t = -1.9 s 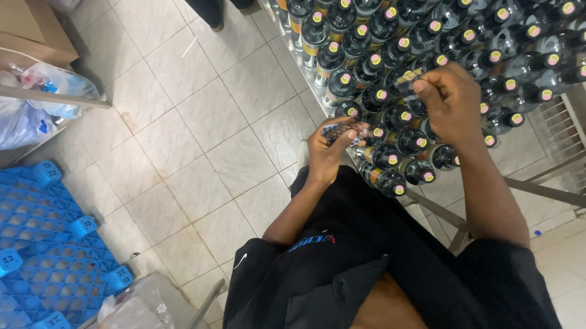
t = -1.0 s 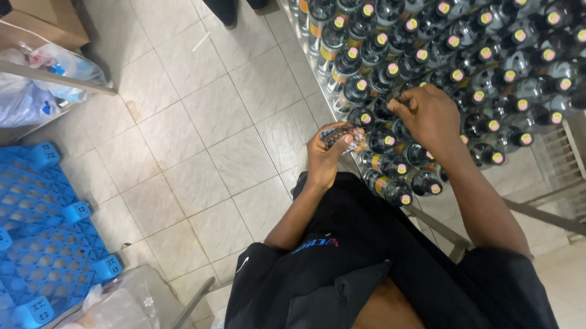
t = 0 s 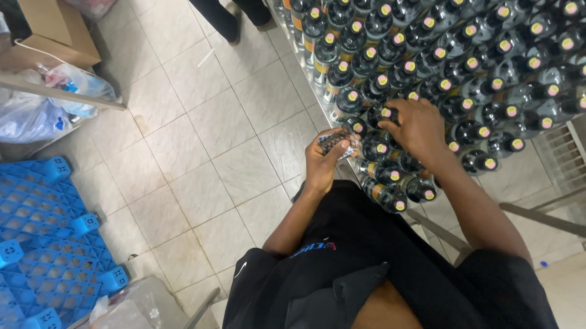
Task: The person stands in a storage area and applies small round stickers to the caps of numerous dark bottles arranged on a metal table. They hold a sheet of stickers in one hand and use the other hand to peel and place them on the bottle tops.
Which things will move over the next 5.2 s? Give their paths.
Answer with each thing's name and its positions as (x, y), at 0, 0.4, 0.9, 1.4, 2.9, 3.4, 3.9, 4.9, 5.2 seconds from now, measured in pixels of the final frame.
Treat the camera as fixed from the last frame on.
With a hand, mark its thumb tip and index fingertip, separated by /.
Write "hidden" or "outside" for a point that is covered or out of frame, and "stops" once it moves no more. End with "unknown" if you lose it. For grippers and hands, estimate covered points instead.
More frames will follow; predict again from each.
bundle of printed plastic seals: (337, 144) (338, 144) (335, 144) (333, 144) (340, 145) (343, 145) (376, 156) (351, 152) (354, 150)
left hand: (346, 142)/(342, 130) (345, 142)/(342, 130) (343, 143)/(339, 130) (341, 142)/(337, 129) (351, 141)/(347, 129) (354, 142)/(351, 129) (393, 162)/(392, 142) (365, 152)/(367, 141) (368, 149)/(369, 137)
right hand: (383, 125)/(389, 106) (381, 126)/(387, 108) (382, 128)/(391, 101) (384, 125)/(388, 107) (384, 127)/(388, 107) (385, 127)/(387, 106) (392, 155)/(395, 149) (422, 90)/(432, 107) (410, 103)/(420, 95)

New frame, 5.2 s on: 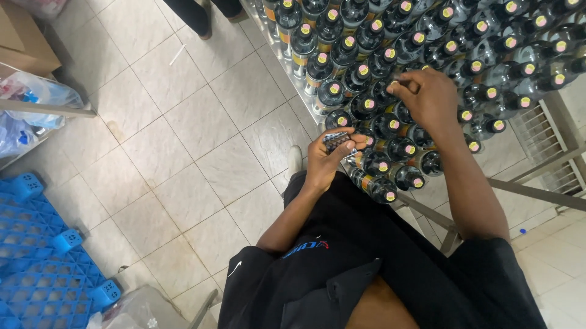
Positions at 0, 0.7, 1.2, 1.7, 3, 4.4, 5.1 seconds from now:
bundle of printed plastic seals: (340, 143) (347, 139) (373, 148) (367, 144) (334, 136) (367, 140) (352, 140)
clear printed cap seal: hidden hidden hidden (378, 144) (428, 69) (424, 71) hidden
clear printed cap seal: hidden hidden hidden hidden hidden (462, 75) (447, 46)
left hand: (354, 142)/(354, 129) (363, 139)/(362, 123) (384, 155)/(384, 133) (379, 146)/(378, 127) (341, 137)/(337, 123) (375, 142)/(374, 126) (358, 141)/(355, 128)
right hand: (391, 90)/(401, 82) (386, 116)/(396, 89) (383, 140)/(387, 133) (382, 134)/(385, 133) (428, 52)/(445, 85) (467, 69)/(464, 79) (446, 36)/(455, 52)

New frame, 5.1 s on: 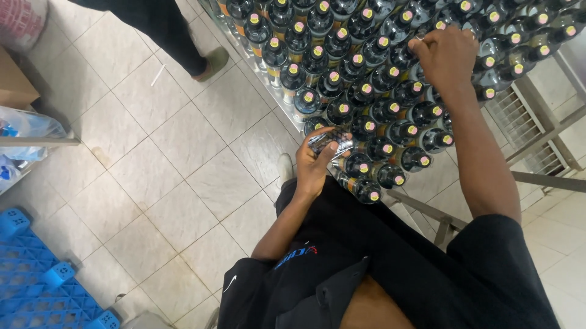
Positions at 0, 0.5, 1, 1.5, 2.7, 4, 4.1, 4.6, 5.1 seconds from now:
bundle of printed plastic seals: (331, 143) (337, 143) (349, 136) (355, 140) (338, 141) (360, 136) (353, 136) (336, 134) (340, 134)
clear printed cap seal: hidden hidden hidden (423, 85) (435, 29) hidden hidden hidden hidden
clear printed cap seal: hidden hidden hidden hidden hidden (455, 55) (484, 16) (463, 8) (457, 13)
left hand: (336, 144)/(332, 131) (343, 144)/(339, 130) (358, 140)/(355, 122) (361, 140)/(361, 125) (344, 141)/(341, 128) (368, 135)/(369, 121) (362, 137)/(362, 121) (345, 133)/(342, 120) (350, 133)/(348, 120)
right hand: (411, 36)/(422, 50) (398, 57)/(418, 39) (382, 117)/(387, 103) (424, 79)/(423, 86) (427, 28)/(442, 22) (472, 49)/(460, 60) (499, 7)/(496, 29) outside/(485, 20) (445, 11)/(465, 8)

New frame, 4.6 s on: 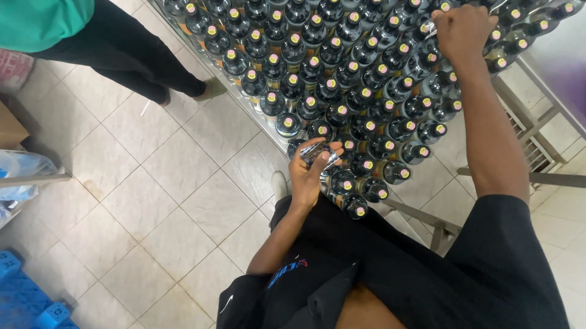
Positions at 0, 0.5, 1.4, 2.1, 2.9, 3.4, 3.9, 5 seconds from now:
bundle of printed plastic seals: (320, 154) (323, 154) (354, 154) (331, 158) (296, 156) (292, 154) (291, 156) (310, 157)
clear printed cap seal: hidden hidden (365, 154) (460, 35) hidden hidden hidden hidden
left hand: (327, 153)/(324, 140) (332, 153)/(329, 140) (359, 153)/(358, 134) (337, 158)/(336, 142) (300, 154)/(293, 143) (295, 152)/(290, 142) (296, 152)/(290, 142) (316, 155)/(313, 142)
right hand: (437, 6)/(451, 36) (412, 31)/(431, 26) (364, 146)/(367, 141) (475, 31)/(466, 50) unknown

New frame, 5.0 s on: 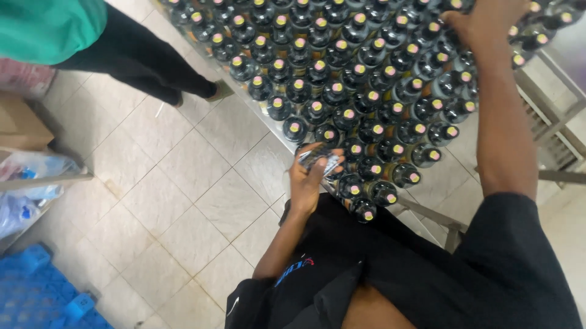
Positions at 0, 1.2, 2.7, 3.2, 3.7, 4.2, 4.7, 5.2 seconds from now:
bundle of printed plastic seals: (319, 160) (295, 182) (298, 166) (305, 167) (332, 170) (339, 172) (318, 172) (308, 174)
clear printed cap seal: hidden (429, 5) (411, 19) (411, 16) hidden hidden hidden hidden
clear printed cap seal: hidden hidden hidden hidden hidden (361, 159) (386, 60) (375, 52)
left hand: (325, 159)/(323, 145) (301, 181)/(296, 169) (304, 164)/(299, 151) (311, 167)/(308, 153) (340, 168)/(335, 149) (350, 173)/(347, 156) (325, 171)/(324, 157) (315, 171)/(314, 158)

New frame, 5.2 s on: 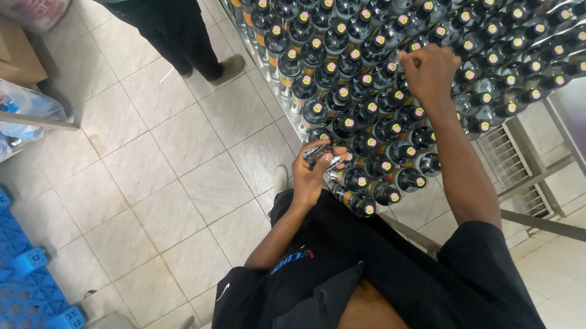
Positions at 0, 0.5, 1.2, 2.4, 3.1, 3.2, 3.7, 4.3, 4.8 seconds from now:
bundle of printed plastic seals: (322, 157) (324, 154) (323, 154) (327, 152) (333, 162) (333, 161) (322, 160) (302, 157) (304, 156)
clear printed cap seal: hidden hidden hidden hidden (344, 160) (344, 160) (399, 92) (375, 67) (366, 76)
left hand: (331, 154)/(330, 143) (333, 153)/(331, 141) (334, 152)/(332, 139) (334, 153)/(331, 136) (342, 163)/(339, 141) (340, 162)/(338, 142) (328, 163)/(326, 146) (306, 157)/(303, 142) (309, 156)/(306, 141)
right hand: (401, 53)/(405, 67) (396, 56)/(399, 66) (383, 74)/(398, 61) (364, 117)/(370, 101) (345, 153)/(345, 149) (345, 153)/(344, 150) (407, 87)/(404, 92) (371, 56)/(389, 83) (364, 72)/(367, 76)

